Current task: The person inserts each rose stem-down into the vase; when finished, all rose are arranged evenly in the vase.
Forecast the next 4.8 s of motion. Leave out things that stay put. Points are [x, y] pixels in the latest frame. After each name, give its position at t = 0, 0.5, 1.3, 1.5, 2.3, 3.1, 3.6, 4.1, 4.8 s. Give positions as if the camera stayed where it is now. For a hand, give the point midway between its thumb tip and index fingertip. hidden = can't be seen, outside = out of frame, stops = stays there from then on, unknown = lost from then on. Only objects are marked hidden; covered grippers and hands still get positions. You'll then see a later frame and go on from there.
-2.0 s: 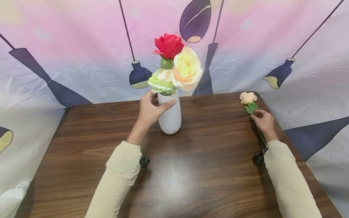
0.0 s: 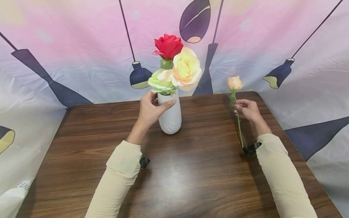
small peach rose with green stem: [234, 85] [234, 76] [242, 63] [249, 58] [292, 39] [293, 29] [282, 22] [264, 16] [189, 48]
right hand: [231, 104] [224, 99] [221, 87] [224, 82] [240, 55] [236, 49] [225, 47] [213, 47] [172, 76]

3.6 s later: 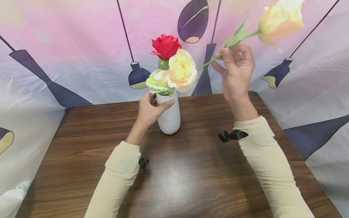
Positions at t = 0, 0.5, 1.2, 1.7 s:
small peach rose with green stem: [279, 22] [261, 16] [187, 48] [192, 51]
right hand: [223, 48] [210, 47] [170, 76] [174, 73]

